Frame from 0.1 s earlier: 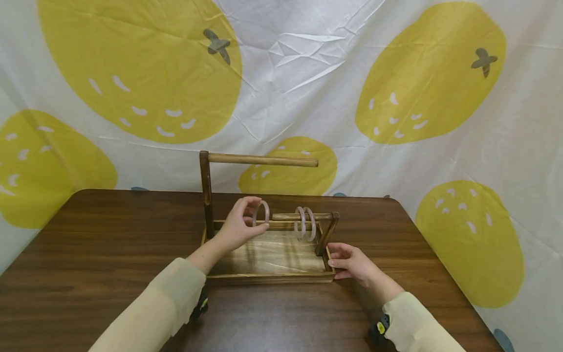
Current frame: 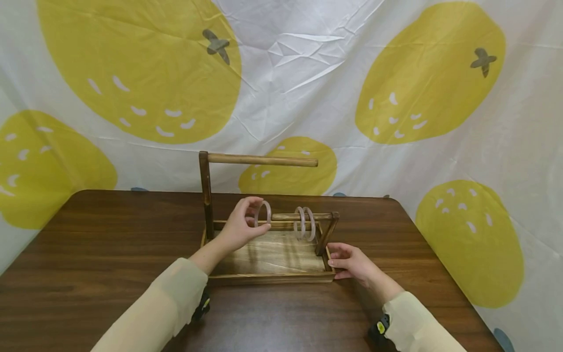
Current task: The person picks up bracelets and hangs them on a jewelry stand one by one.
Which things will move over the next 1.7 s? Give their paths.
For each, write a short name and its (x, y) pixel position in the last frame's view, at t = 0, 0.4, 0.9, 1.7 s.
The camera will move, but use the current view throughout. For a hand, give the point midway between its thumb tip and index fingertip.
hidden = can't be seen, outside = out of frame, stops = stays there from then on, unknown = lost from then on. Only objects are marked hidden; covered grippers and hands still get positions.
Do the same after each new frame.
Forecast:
pale translucent bangle bracelet: (263, 214) (271, 214) (278, 215) (287, 216)
left hand: (271, 210) (279, 210) (286, 210) (294, 211)

